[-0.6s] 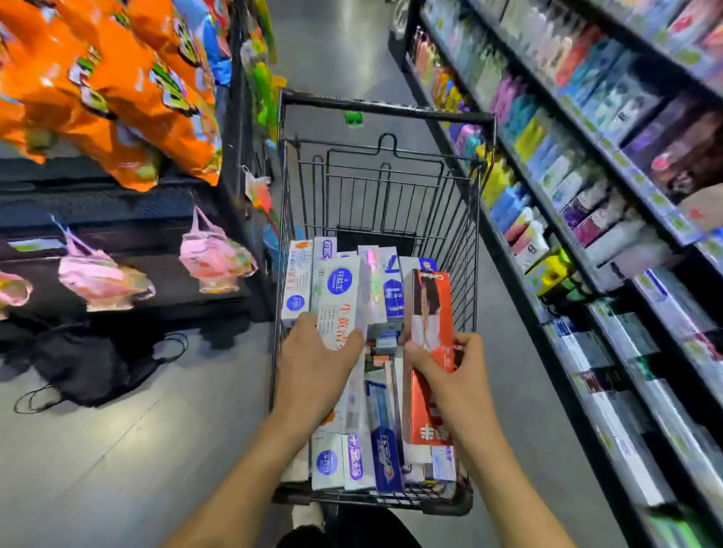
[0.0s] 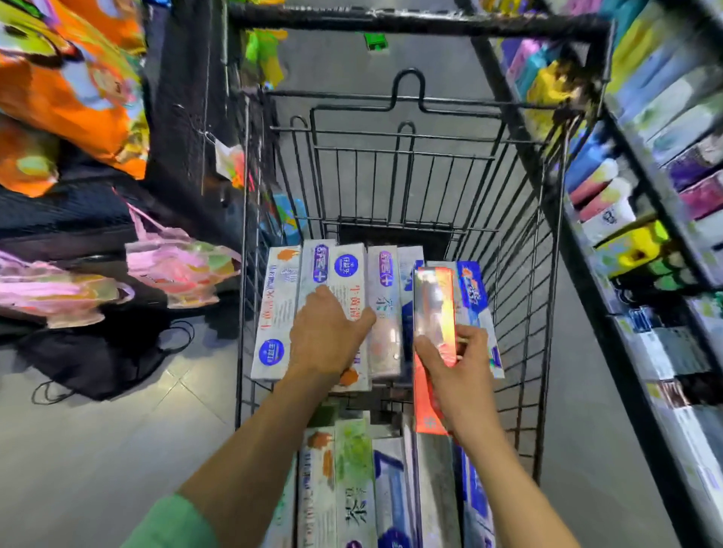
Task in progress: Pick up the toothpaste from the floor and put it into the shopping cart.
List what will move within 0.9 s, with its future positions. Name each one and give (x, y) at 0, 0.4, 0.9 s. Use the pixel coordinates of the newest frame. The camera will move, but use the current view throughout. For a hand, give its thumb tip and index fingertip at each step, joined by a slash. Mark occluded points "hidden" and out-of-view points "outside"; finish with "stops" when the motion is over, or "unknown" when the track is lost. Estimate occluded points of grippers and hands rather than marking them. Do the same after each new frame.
red toothpaste box: (435, 348) (413, 322) (383, 306)
left hand: (370, 306)/(332, 303) (365, 300)/(330, 279) (347, 300)/(333, 271)
right hand: (413, 337)/(443, 331) (410, 309)/(421, 306) (389, 291)/(398, 298)

